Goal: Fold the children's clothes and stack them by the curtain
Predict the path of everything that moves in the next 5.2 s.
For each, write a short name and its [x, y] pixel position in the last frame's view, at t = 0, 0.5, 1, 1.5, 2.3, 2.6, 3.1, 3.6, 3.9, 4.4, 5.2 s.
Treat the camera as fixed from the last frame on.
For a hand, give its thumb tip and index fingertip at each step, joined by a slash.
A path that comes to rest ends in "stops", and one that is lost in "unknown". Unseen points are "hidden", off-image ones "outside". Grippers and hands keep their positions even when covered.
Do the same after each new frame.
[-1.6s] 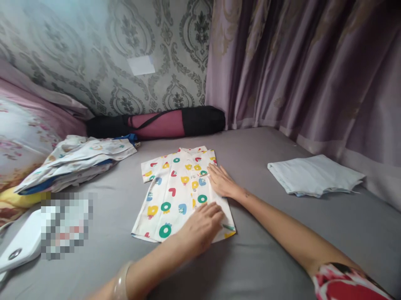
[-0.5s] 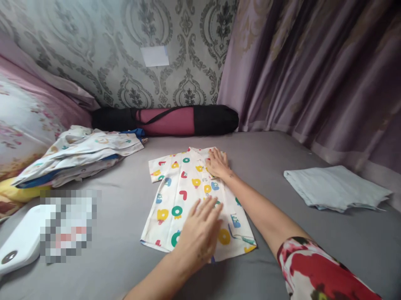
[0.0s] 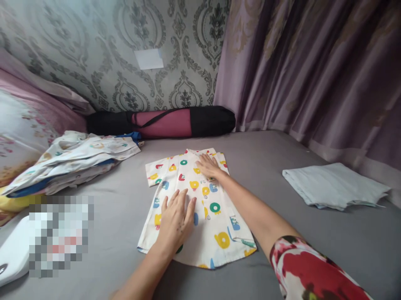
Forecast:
white child's shirt with colorful letters: [194, 203] [194, 203] [194, 203] [194, 203] [193, 201] [194, 201] [194, 201] [195, 201] [195, 201] [195, 201] [207, 199]
left hand: [192, 200]/[189, 191] [191, 201]/[189, 191] [190, 205]/[190, 193] [190, 206]/[191, 197] [162, 192]/[159, 187] [159, 195]/[157, 194] [159, 193]/[156, 197] [158, 194]/[156, 196] [157, 195]/[157, 195] [155, 204]/[158, 203] [189, 223]/[190, 217]
right hand: [198, 160]/[200, 154] [209, 158]/[213, 151] [206, 171]/[209, 161] [213, 209]/[213, 187] [199, 182]/[201, 169] [197, 177]/[201, 165] [187, 168]/[191, 158] [145, 176]/[148, 173] [150, 181]/[146, 176] [177, 158]/[175, 153] [202, 167]/[204, 157]

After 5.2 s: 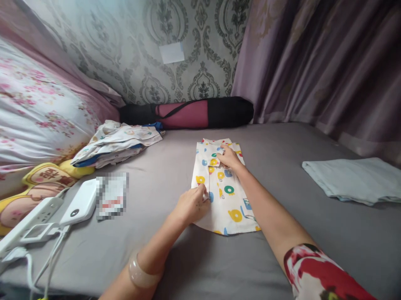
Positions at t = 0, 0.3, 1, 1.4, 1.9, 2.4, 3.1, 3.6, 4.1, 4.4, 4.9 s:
left hand: [206, 200]/[207, 196] [204, 206]/[204, 205] [201, 210]/[206, 208] [197, 211]/[203, 206] [211, 210]/[204, 211] [207, 191]/[205, 180] [212, 195]/[205, 179] [210, 191]/[205, 180] [216, 202]/[207, 183] [212, 218]/[211, 193] [213, 211]/[211, 189]
right hand: [218, 156]/[220, 147] [221, 160]/[220, 151] [199, 141]/[200, 144] [197, 141]/[197, 144] [195, 142]/[195, 143] [192, 150]/[193, 143] [216, 147]/[215, 147] [212, 144]/[210, 141] [192, 152]/[196, 145] [192, 151]/[195, 145] [201, 153]/[204, 146]

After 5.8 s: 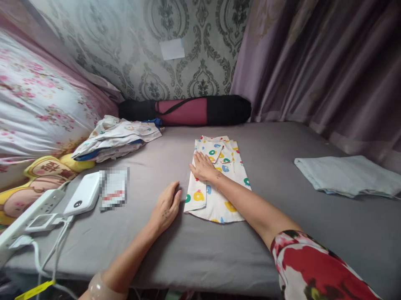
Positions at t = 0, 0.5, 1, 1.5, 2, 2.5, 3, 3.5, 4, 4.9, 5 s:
left hand: [180, 192]/[180, 184] [176, 189]/[177, 182] [189, 195]/[187, 186] [207, 202]/[205, 204] [206, 195]/[205, 201] [211, 186]/[206, 172] [212, 184]/[207, 174] [205, 162]/[202, 155] [206, 169]/[200, 160] [199, 211]/[209, 206] [196, 210]/[209, 205]
right hand: [191, 165]/[195, 155] [184, 181]/[189, 168] [223, 201]/[216, 200] [243, 200]/[240, 197] [243, 195]/[235, 193] [235, 189]/[234, 172] [234, 191]/[233, 176] [232, 193]/[230, 178] [233, 194]/[231, 179] [255, 216]/[242, 204] [255, 208]/[242, 204]

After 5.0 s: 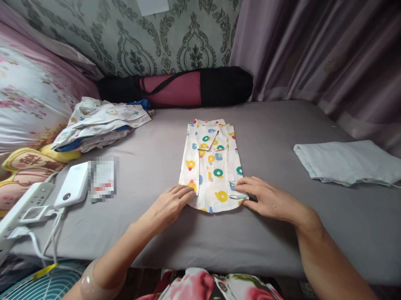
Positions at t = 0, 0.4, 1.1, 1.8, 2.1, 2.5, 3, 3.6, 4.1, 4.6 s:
white child's shirt with colorful letters: [211, 166] [211, 165] [212, 154] stops
left hand: [185, 202]/[199, 196] [182, 190]/[191, 187] [186, 170]/[184, 177] [191, 172]/[197, 167] [195, 173]/[204, 167] [187, 171]/[196, 163] [175, 163]/[180, 160] [171, 163]/[177, 159] stops
right hand: [244, 200]/[232, 195] [247, 192]/[235, 192] [241, 171]/[239, 167] [226, 180]/[213, 170] [216, 186]/[201, 174] [217, 182]/[202, 172] [208, 178]/[194, 171] [200, 181]/[186, 171] [189, 181]/[178, 173] [186, 186]/[174, 175]

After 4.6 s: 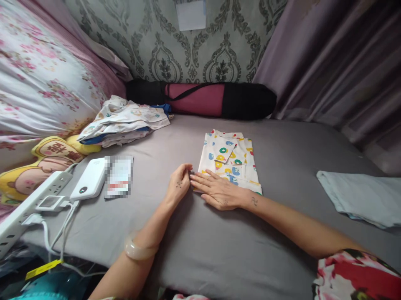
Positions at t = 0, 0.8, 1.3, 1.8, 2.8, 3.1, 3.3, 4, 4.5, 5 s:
white child's shirt with colorful letters: [227, 163] [227, 163] [227, 163] [228, 164] [233, 173] [237, 197] [238, 195] [230, 178] stops
left hand: [187, 171]/[193, 167] [217, 196]/[219, 179] [217, 195]/[221, 191] [219, 190]/[221, 187] [201, 193]/[210, 189] [201, 218]/[201, 221] [203, 207]/[201, 211] [206, 163]/[206, 168] [207, 162]/[205, 165] [206, 161]/[203, 163]
right hand: [202, 199]/[190, 184] [235, 194]/[228, 175] [232, 199]/[226, 179] [248, 195]/[232, 181] [277, 203]/[257, 196] unknown

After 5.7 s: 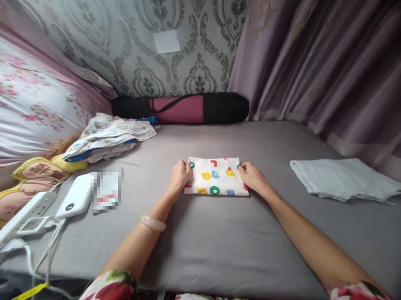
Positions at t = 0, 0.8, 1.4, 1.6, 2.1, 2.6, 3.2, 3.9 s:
left hand: [189, 163]/[187, 167] [212, 172]/[209, 161] [211, 172]/[206, 162] [211, 170]/[204, 162] [204, 169]/[196, 161] [202, 169]/[197, 161] [205, 177]/[201, 165] [213, 172]/[211, 163]
right hand: [241, 168]/[242, 168] [216, 174]/[212, 162] [216, 174]/[214, 163] [217, 171]/[220, 161] [228, 169]/[232, 161] [230, 167]/[236, 159] [211, 179]/[212, 166] [217, 174]/[215, 163]

